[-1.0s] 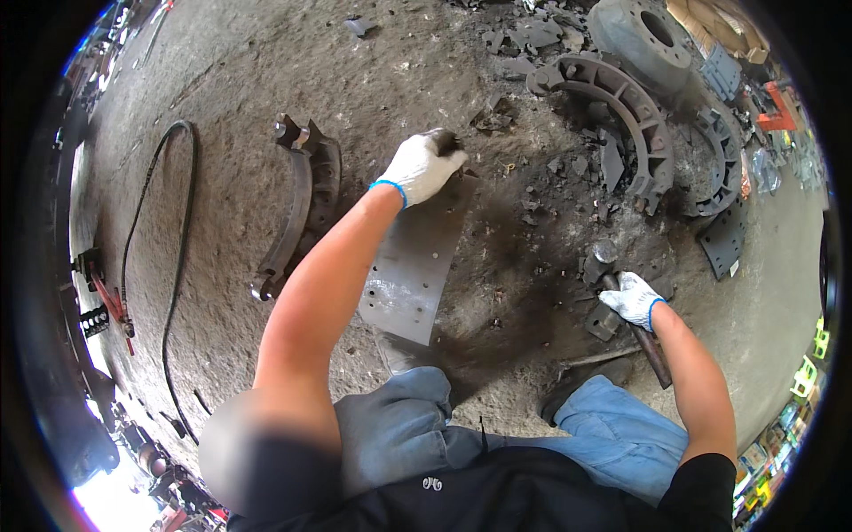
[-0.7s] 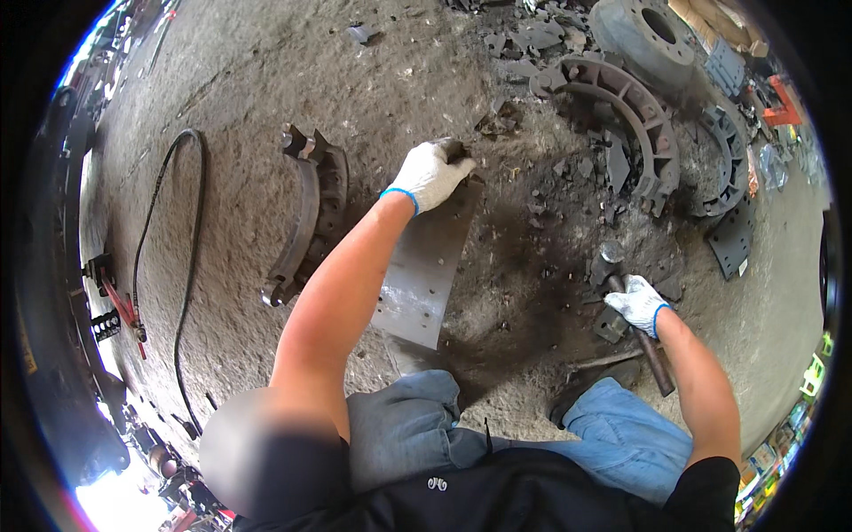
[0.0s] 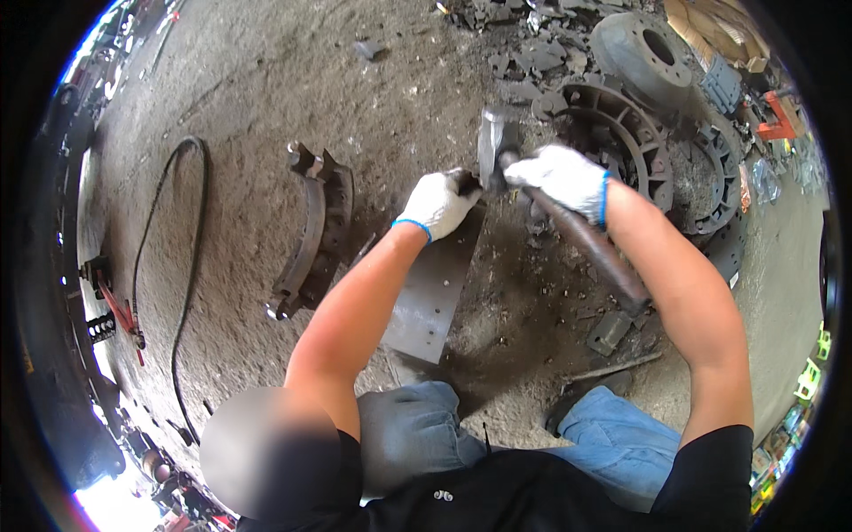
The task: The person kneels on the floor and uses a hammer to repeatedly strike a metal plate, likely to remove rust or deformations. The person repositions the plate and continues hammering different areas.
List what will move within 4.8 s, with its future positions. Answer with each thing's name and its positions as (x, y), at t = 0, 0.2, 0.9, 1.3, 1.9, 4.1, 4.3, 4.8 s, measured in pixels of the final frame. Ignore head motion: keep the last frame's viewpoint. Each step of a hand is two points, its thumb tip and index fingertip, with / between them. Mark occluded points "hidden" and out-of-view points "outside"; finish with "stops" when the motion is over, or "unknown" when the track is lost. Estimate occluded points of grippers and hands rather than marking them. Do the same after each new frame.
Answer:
sledge hammer with brown handle: (559, 213) (542, 169) (571, 159) (558, 201) (566, 192) (485, 181) (506, 161) (601, 297)
left hand: (479, 191)/(473, 179) (477, 192)/(469, 184) (482, 195)/(474, 187) (478, 198)/(474, 186) (489, 194)/(477, 188) (444, 184)/(440, 178) (444, 182)/(441, 177) (406, 102)/(411, 112)
right hand: (508, 166)/(518, 183) (504, 110)/(506, 135) (533, 104)/(525, 123) (514, 145)/(518, 164) (512, 156)/(506, 168) (447, 137)/(457, 152) (461, 109)/(464, 128) (604, 311)/(612, 295)

